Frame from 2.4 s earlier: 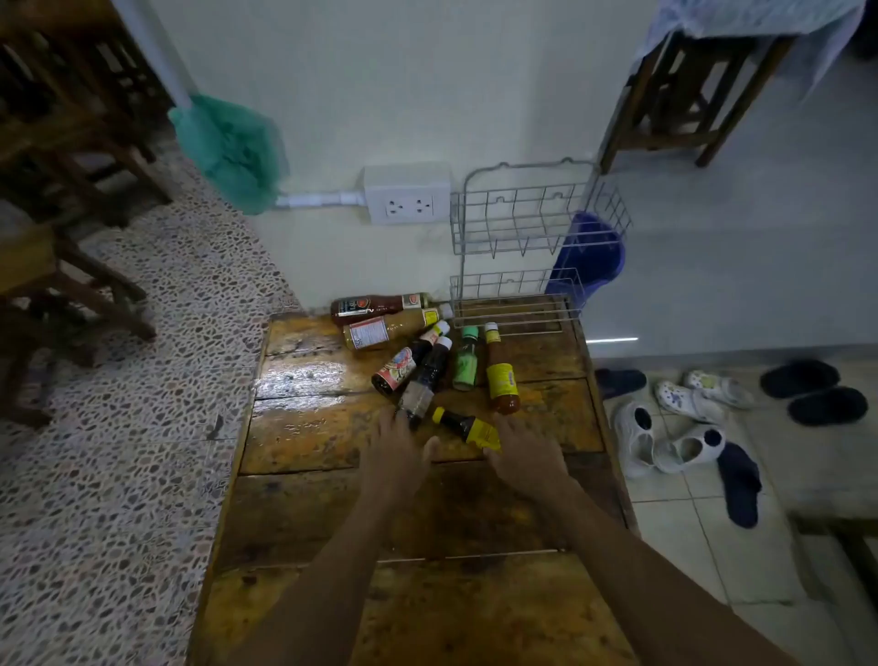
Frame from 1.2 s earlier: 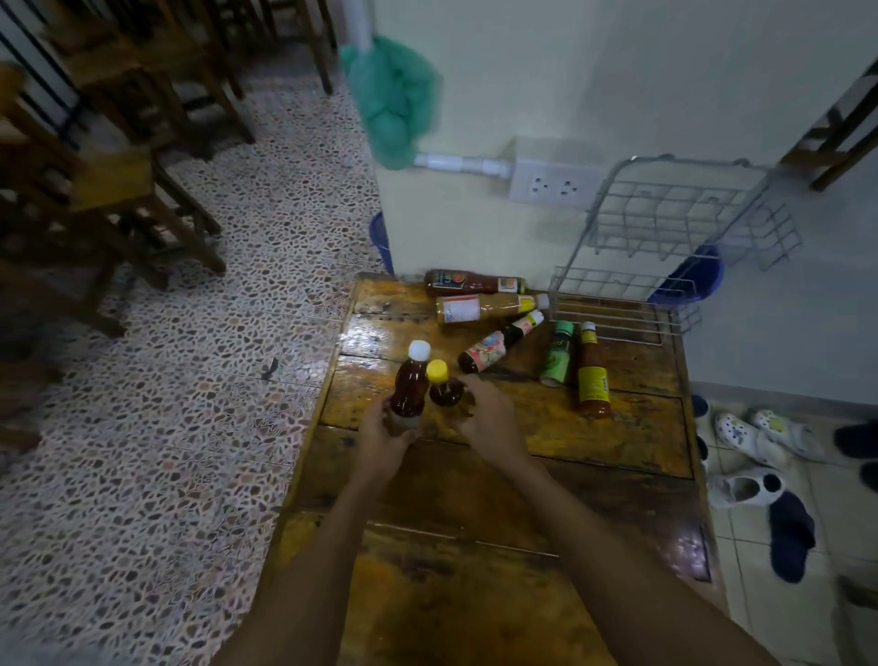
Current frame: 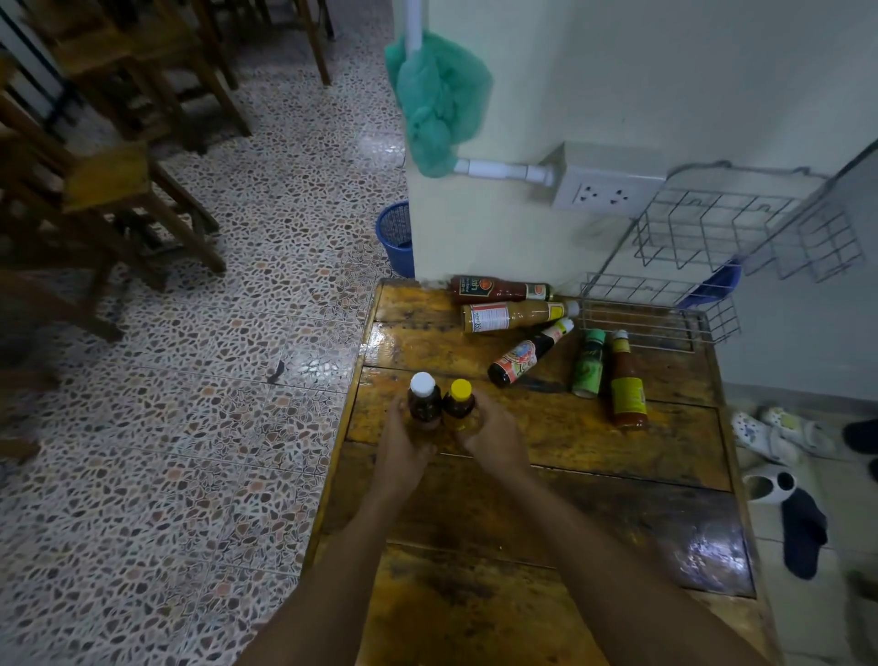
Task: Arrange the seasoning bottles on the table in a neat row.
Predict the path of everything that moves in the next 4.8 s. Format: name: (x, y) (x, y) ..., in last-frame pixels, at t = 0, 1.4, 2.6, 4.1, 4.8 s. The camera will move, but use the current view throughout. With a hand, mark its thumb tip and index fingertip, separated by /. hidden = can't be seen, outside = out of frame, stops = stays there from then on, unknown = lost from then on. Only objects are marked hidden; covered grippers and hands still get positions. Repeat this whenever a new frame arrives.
small bottle with green cap and label: (590, 364) (565, 436) (412, 474) stops
orange sauce bottle with yellow label and white cap: (627, 383) (600, 459) (453, 464) stops
tall yellow-brown sauce bottle with white cap: (516, 316) (516, 316) (516, 316) (529, 315) (525, 279)
dark sauce bottle with pink patterned cap and label: (528, 354) (528, 354) (528, 354) (526, 355) (555, 409)
left hand: (432, 447)/(414, 402) (572, 463)/(555, 440) (421, 492)/(407, 456) (506, 336)/(498, 307) (518, 324)/(500, 293)
right hand: (454, 432)/(462, 393) (585, 477)/(594, 442) (436, 489)/(451, 442) (523, 345)/(536, 357) (537, 433)/(559, 406)

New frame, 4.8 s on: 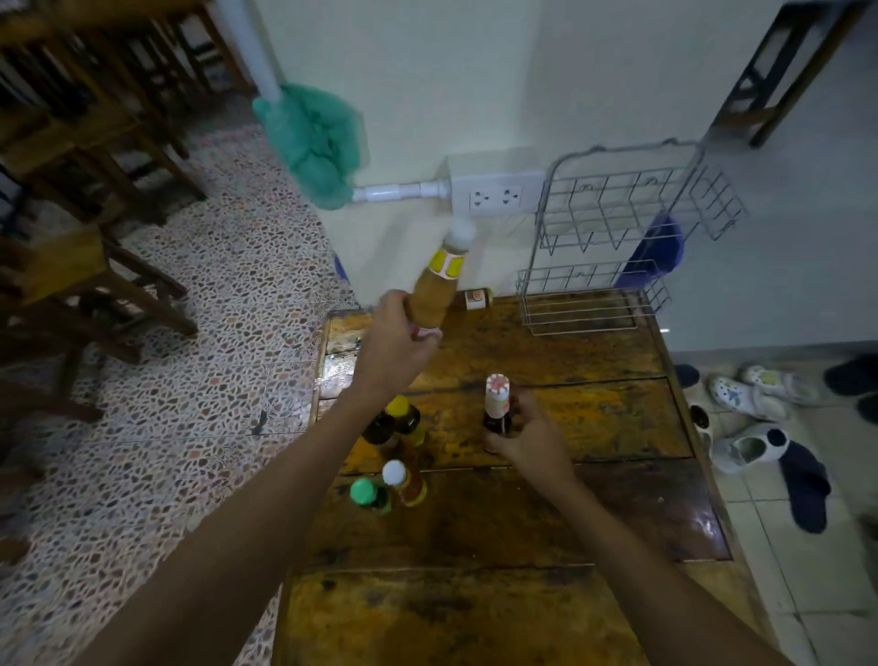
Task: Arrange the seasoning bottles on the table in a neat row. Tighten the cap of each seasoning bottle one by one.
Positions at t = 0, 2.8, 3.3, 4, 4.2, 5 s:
tall yellow-brown sauce bottle with white cap: (435, 288) (356, 556) stops
dark sauce bottle with pink patterned cap and label: (498, 408) (407, 541) stops
red chili sauce bottle with gold cap: (469, 299) (440, 305) (515, 410) outside outside (661, 623)
left hand: (437, 332)/(414, 306) (423, 617)/(363, 593) (440, 641)/(398, 601) outside/(642, 631) outside/(651, 655) (668, 622)/(633, 587)
right hand: (482, 435)/(501, 404) (445, 295)/(450, 310) (522, 399)/(529, 403) outside/(681, 589) (719, 658)/(684, 609) (675, 548)/(672, 524)

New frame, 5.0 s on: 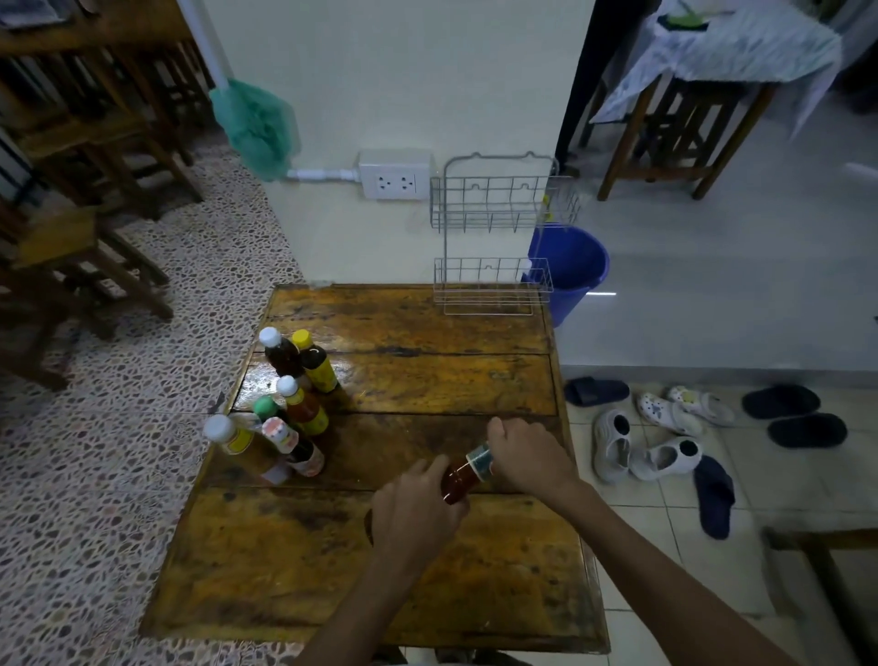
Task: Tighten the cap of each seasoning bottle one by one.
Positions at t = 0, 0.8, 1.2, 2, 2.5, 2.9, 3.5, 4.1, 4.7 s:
red chili sauce bottle with gold cap: (454, 483) (432, 491) (458, 497) (424, 490) (454, 476) (459, 501) (489, 432) (539, 360) (537, 356)
left hand: (467, 492)/(449, 468) (464, 502)/(458, 487) (466, 512)/(449, 476) (419, 535)/(452, 508) (462, 513)/(454, 472) (454, 512)/(448, 470) (488, 457)/(479, 410) (534, 377)/(538, 354) (528, 383)/(529, 343)
right hand: (489, 446)/(492, 431) (460, 401)/(478, 433) (491, 472)/(492, 452) (467, 419)/(474, 417) (488, 415)/(496, 439) (502, 505)/(503, 483) (487, 395)/(516, 405) (529, 339)/(551, 329) (529, 340)/(556, 329)

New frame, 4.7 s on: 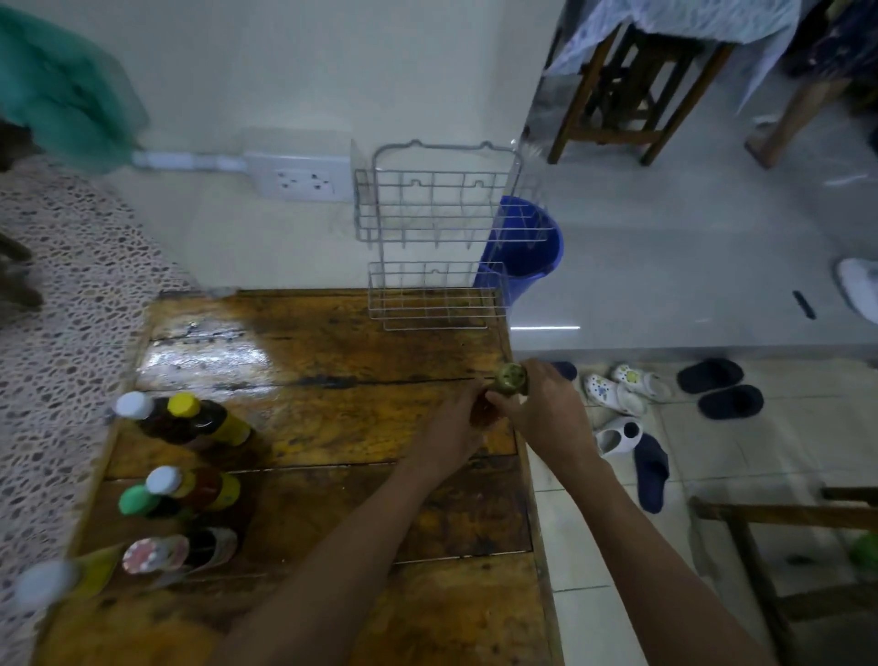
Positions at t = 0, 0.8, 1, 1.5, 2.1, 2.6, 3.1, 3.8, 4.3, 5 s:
tall yellow-brown sauce bottle with white cap: (82, 575) (82, 575) (79, 594) (48, 636) (309, 630) (405, 575) (426, 592) (505, 460) (509, 438) (507, 440)
left hand: (485, 434)/(485, 384) (150, 616)/(113, 611) (140, 596)/(117, 583) (79, 659)/(50, 620) outside/(304, 566) (406, 616)/(381, 550) (427, 640)/(414, 566) (518, 478)/(507, 448) (514, 456)/(498, 436) (356, 540)/(335, 512)
right hand: (488, 395)/(520, 377) (30, 627)/(44, 558) (8, 614)/(34, 576) (18, 576)/(76, 575) (310, 591)/(350, 596) (442, 548)/(451, 537) (464, 531)/(471, 564) (496, 457)/(528, 452) (507, 437)/(530, 430) (365, 511)/(398, 467)

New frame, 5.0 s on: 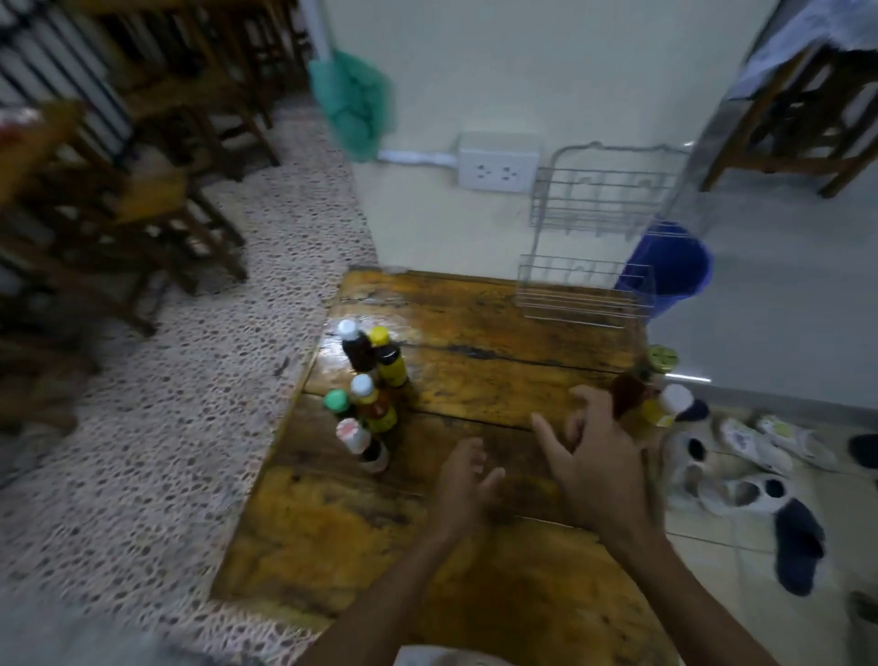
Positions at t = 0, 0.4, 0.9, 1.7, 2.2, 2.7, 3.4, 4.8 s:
dark sauce bottle with pink patterned cap and label: (364, 446) (364, 446) (387, 457) (478, 491) (545, 516) (584, 525) (644, 468) (645, 464)
left hand: (492, 472)/(474, 448) (362, 484)/(347, 473) (397, 472)/(399, 451) (483, 518)/(474, 494) (549, 549)/(547, 519) (593, 544)/(584, 505) (647, 489)/(636, 471) (366, 456)/(359, 447)
right hand: (525, 423)/(555, 397) (325, 445)/(329, 408) (373, 425)/(400, 426) (513, 455)/(534, 485) (597, 497)/(615, 526) (628, 519)/(650, 531) (655, 466)/(672, 458) (349, 397)/(354, 370)

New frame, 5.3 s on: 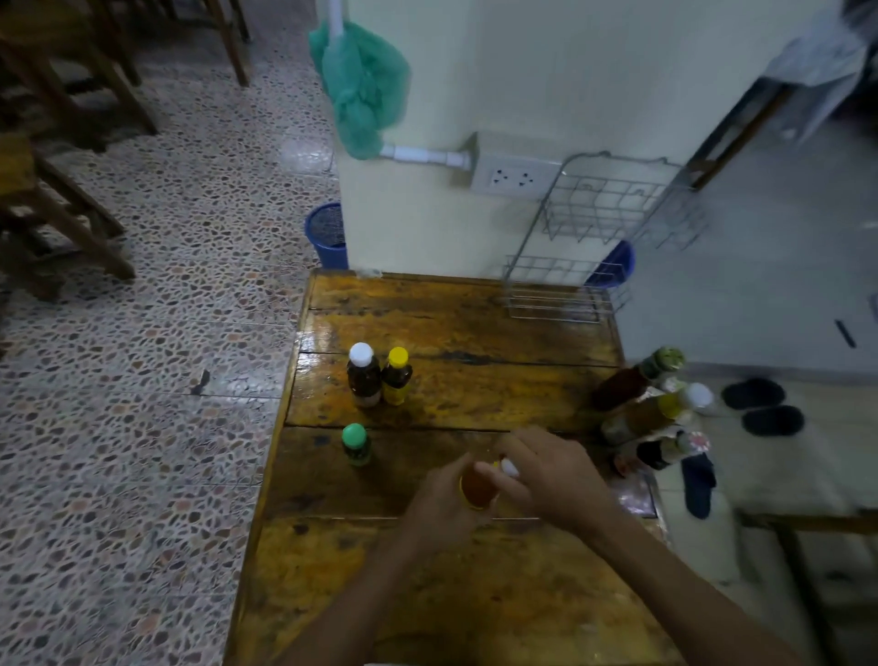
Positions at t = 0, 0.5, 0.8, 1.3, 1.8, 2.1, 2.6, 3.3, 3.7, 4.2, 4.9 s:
small bottle with green cap and label: (357, 445) (357, 445) (357, 445) (357, 445) (357, 445) (357, 445) (357, 445) (357, 445) (368, 444) (515, 484) (592, 534)
orange sauce bottle with yellow label and white cap: (481, 483) (519, 496) (540, 493) (623, 526) (687, 509) (671, 493) (674, 494) (666, 492) stops
left hand: (491, 510)/(488, 472) (516, 517)/(494, 459) (537, 513)/(513, 466) (625, 555)/(614, 516) (678, 527)/(670, 505) (662, 505)/(653, 491) (659, 511)/(641, 486) (392, 481)/(371, 480) (391, 448)/(390, 442) (531, 500)/(512, 465) (601, 548)/(591, 517)
right hand: (482, 461)/(507, 459) (556, 458)/(567, 464) (584, 466)/(604, 484) (656, 516)/(678, 518) (692, 511)/(711, 502) (677, 494)/(694, 480) (677, 500)/(705, 482) (399, 463)/(404, 430) (372, 446)/(381, 425) (535, 454)/(548, 477) (621, 516)/(629, 524)

